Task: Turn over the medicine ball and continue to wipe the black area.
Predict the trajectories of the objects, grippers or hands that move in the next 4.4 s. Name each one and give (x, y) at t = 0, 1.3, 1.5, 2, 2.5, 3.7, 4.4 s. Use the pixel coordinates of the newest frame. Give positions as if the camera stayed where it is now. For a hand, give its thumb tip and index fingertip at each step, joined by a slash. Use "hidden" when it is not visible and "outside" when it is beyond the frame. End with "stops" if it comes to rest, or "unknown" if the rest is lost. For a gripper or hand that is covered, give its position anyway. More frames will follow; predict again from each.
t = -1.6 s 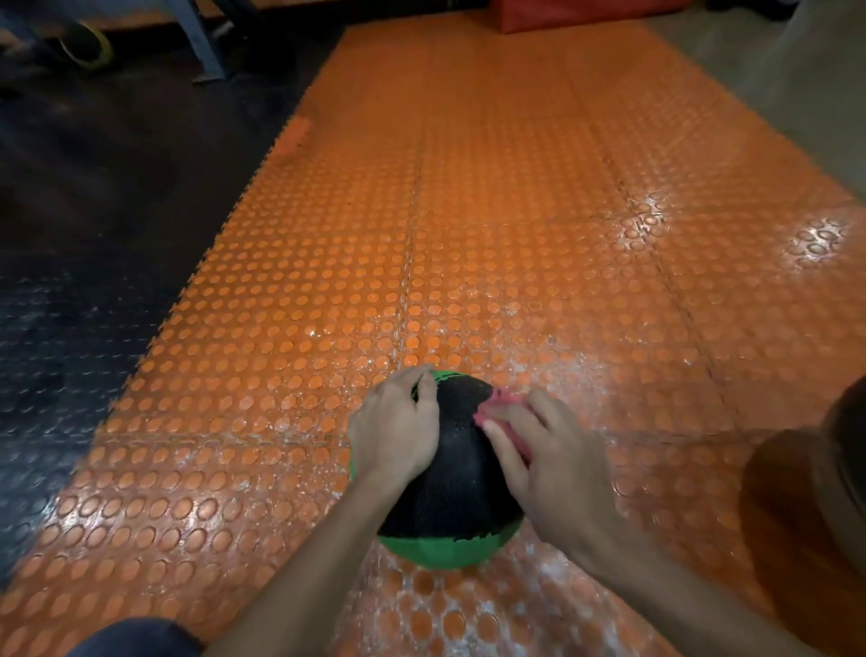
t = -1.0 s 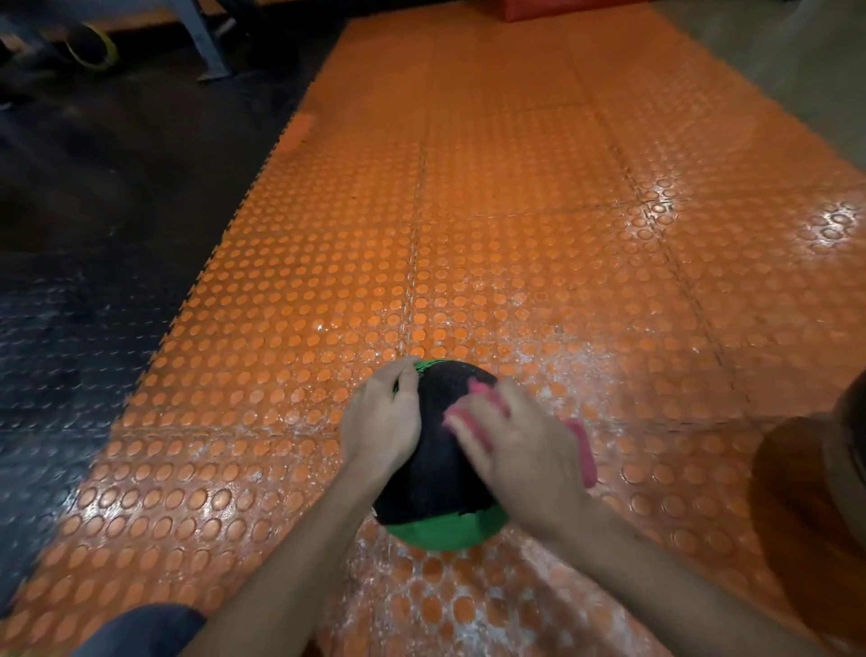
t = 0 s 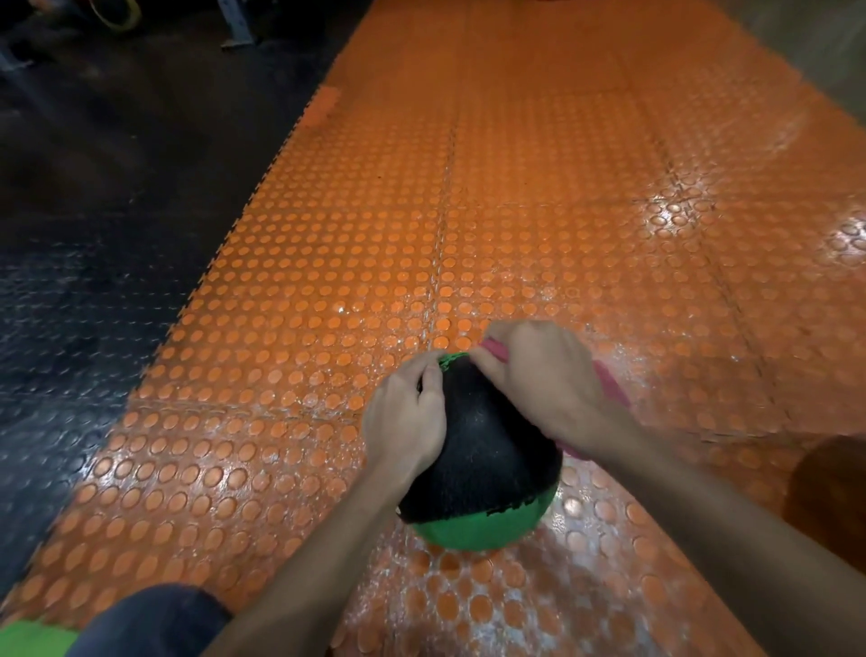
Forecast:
green and black medicine ball: (474, 451) (435, 454) (421, 439) (439, 443) (433, 446) (434, 470) (446, 468)
pink cloth: (555, 371) (505, 372) (472, 398) (495, 364) (500, 375) (480, 425) (483, 368)
left hand: (429, 356)/(444, 339) (417, 363)/(419, 344) (394, 343)/(390, 328) (424, 343)/(424, 328) (400, 349)/(406, 334) (412, 374)/(421, 356) (425, 369)/(439, 351)
right hand: (473, 337)/(491, 353) (468, 346)/(466, 361) (437, 391)/(447, 388) (475, 345)/(485, 354) (482, 356)/(489, 367) (447, 418)/(463, 417) (454, 356)/(469, 356)

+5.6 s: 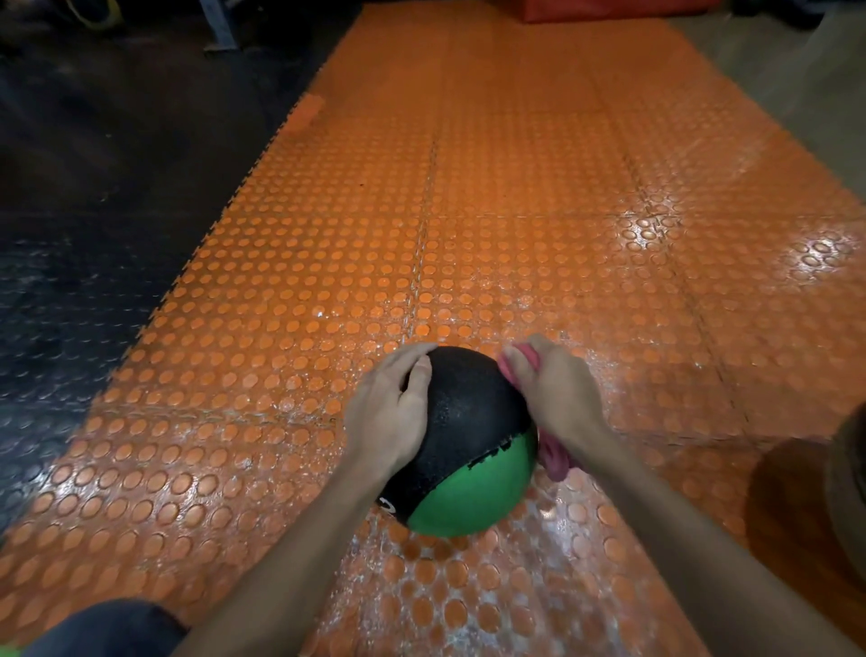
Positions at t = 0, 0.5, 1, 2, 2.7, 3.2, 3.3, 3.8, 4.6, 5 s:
green and black medicine ball: (451, 442) (455, 444) (456, 449) (468, 488) (483, 484) (479, 470) (480, 470) (505, 459) (505, 482) (502, 487)
pink cloth: (534, 404) (548, 415) (551, 434) (579, 459) (549, 387) (570, 433) (551, 406) (545, 388) (570, 401) (519, 359)
left hand: (421, 351)/(436, 333) (432, 355)/(446, 335) (437, 361)/(451, 343) (444, 415)/(457, 375) (471, 404)/(488, 368) (442, 381)/(449, 353) (435, 392)/(435, 360) (477, 355)/(480, 338) (461, 384)/(475, 359) (459, 392)/(471, 365)
right hand: (506, 342)/(510, 363) (519, 346)/(522, 368) (532, 366)/(532, 377) (546, 386)/(553, 406) (523, 369)/(532, 383) (551, 405)/(547, 404) (535, 396)/(529, 385) (509, 392)/(519, 390) (532, 355)/(534, 360) (506, 347)/(506, 346)

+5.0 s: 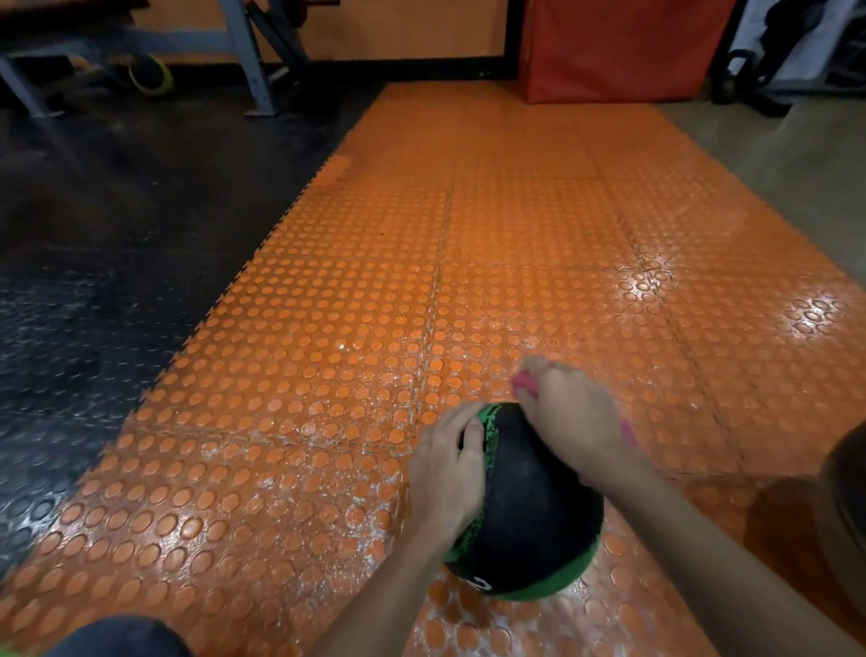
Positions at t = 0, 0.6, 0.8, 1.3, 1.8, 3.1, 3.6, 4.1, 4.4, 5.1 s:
green and black medicine ball: (516, 503) (529, 503) (527, 504) (495, 499) (454, 477) (464, 473) (434, 474) (427, 489) (436, 482) (440, 491)
pink cloth: (530, 386) (583, 424) (563, 405) (559, 447) (559, 442) (538, 409) (441, 455) (563, 446) (576, 408) (482, 440)
left hand: (478, 413)/(488, 391) (511, 408)/(522, 390) (504, 410)/(514, 390) (450, 413)/(474, 396) (428, 393)/(423, 371) (458, 385)/(456, 369) (398, 393)/(417, 382) (367, 412)/(371, 386) (416, 420)/(388, 394) (435, 417)/(441, 390)
right hand: (519, 375)/(519, 375) (560, 408)/(561, 406) (541, 396)/(540, 392) (532, 427)/(531, 424) (550, 388)/(548, 366) (502, 374)/(497, 377) (421, 467)/(424, 442) (554, 402)/(555, 386) (569, 380)/(585, 370) (472, 413)/(463, 395)

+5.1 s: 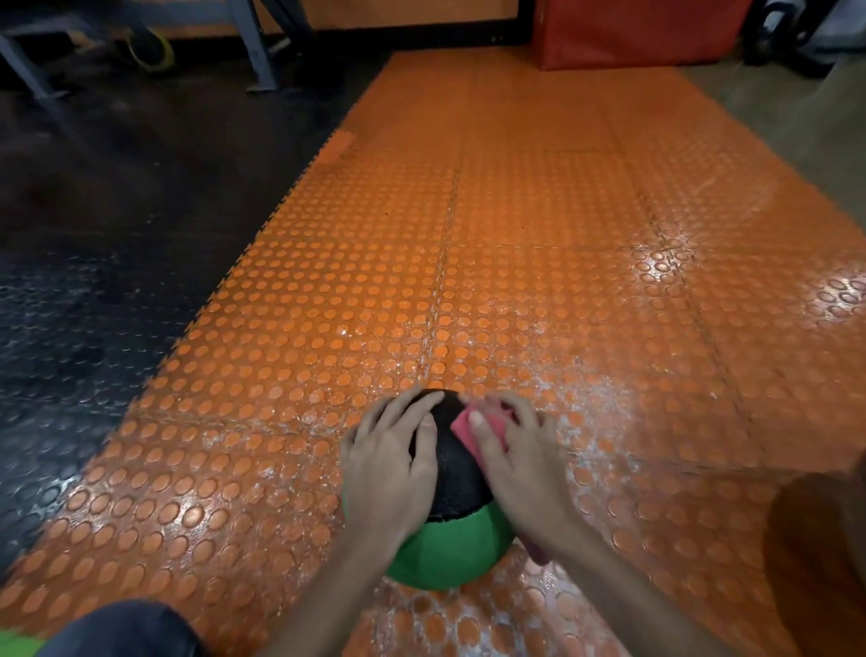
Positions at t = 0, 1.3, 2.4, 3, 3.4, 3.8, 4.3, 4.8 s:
green and black medicine ball: (436, 490) (434, 493) (436, 493) (429, 491) (459, 486) (472, 505) (492, 510) (490, 512)
pink cloth: (482, 436) (479, 417) (524, 440) (542, 448) (523, 429) (581, 476) (523, 388) (529, 464)
left hand: (430, 413)/(440, 382) (435, 408)/(439, 380) (428, 409)/(437, 379) (353, 403)/(359, 385) (400, 402)/(397, 390) (418, 423)/(418, 395) (463, 421)/(470, 386) (462, 425)/(468, 390)
right hand: (471, 409)/(464, 387) (458, 402)/(467, 405) (481, 380)/(491, 399) (506, 413)/(510, 432) (504, 413)/(516, 422) (535, 404)/(542, 426) (493, 375)/(507, 385) (499, 449)/(509, 455)

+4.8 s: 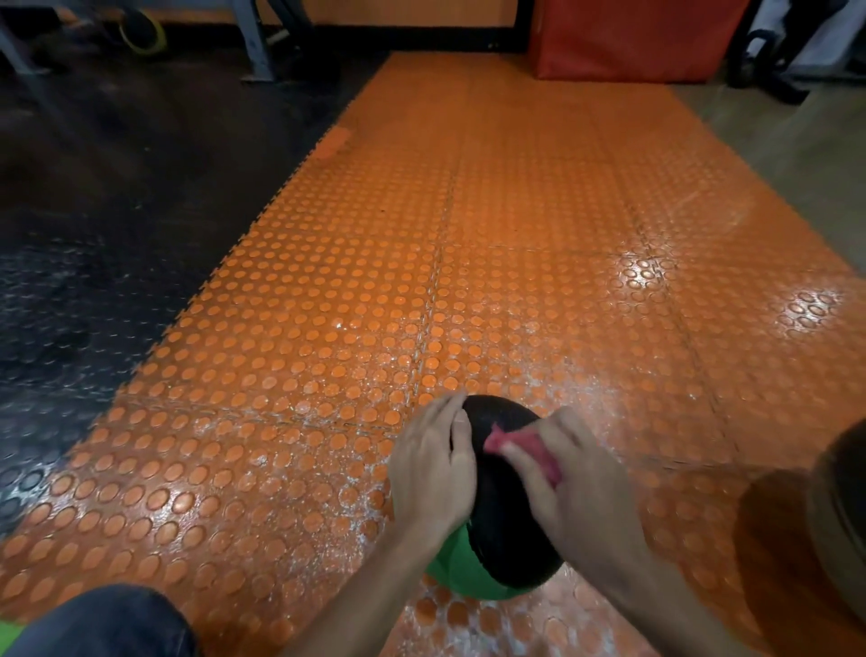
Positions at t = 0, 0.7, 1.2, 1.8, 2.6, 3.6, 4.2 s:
green and black medicine ball: (487, 497) (501, 520) (495, 521) (484, 518) (461, 509) (408, 490) (414, 493)
pink cloth: (528, 450) (543, 405) (535, 452) (512, 492) (615, 466) (419, 418) (423, 419)
left hand: (463, 413)/(467, 382) (470, 425)/(475, 397) (462, 421)/(475, 397) (462, 414)/(481, 399) (442, 386)/(439, 363) (403, 385)/(431, 392) (415, 383)/(435, 396)
right hand: (501, 434)/(508, 442) (510, 389)/(520, 401) (499, 435)/(502, 435) (481, 489)/(481, 483) (586, 385)/(581, 413) (413, 422)/(411, 417) (411, 414)/(407, 408)

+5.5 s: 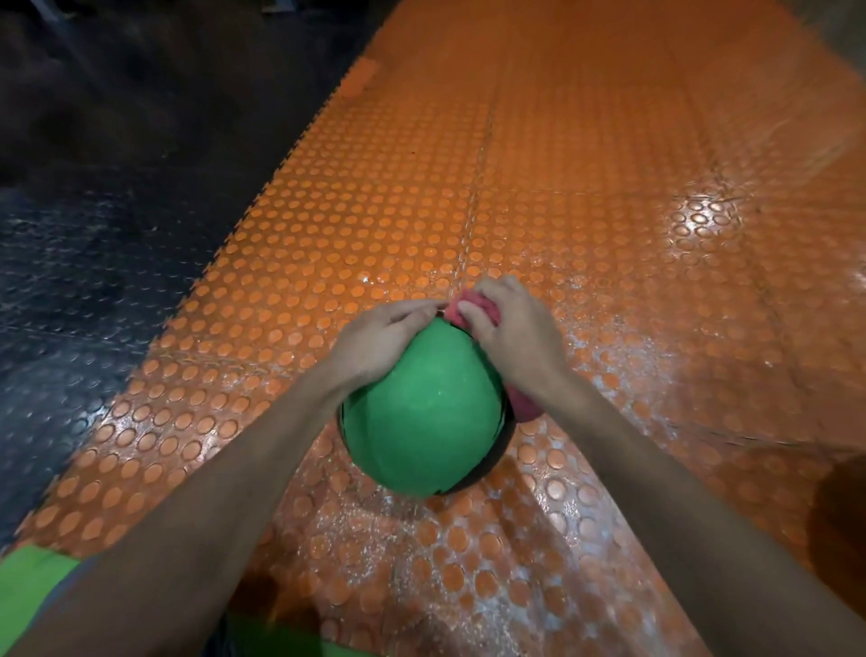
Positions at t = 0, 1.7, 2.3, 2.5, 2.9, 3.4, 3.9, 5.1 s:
green and black medicine ball: (425, 404) (482, 373) (467, 407) (461, 419) (474, 429) (482, 459) (452, 435) (433, 379)
pink cloth: (484, 325) (580, 373) (565, 433) (551, 397) (529, 373) (567, 416) (571, 383) (452, 319)
left hand: (427, 304)/(436, 303) (441, 301)/(460, 283) unknown
right hand: (459, 295)/(463, 309) (571, 306)/(574, 327) (560, 361)/(553, 383) (529, 348)/(525, 350) (471, 303)/(478, 315) (524, 334)/(525, 355) (556, 301)/(549, 317) (437, 315)/(441, 308)

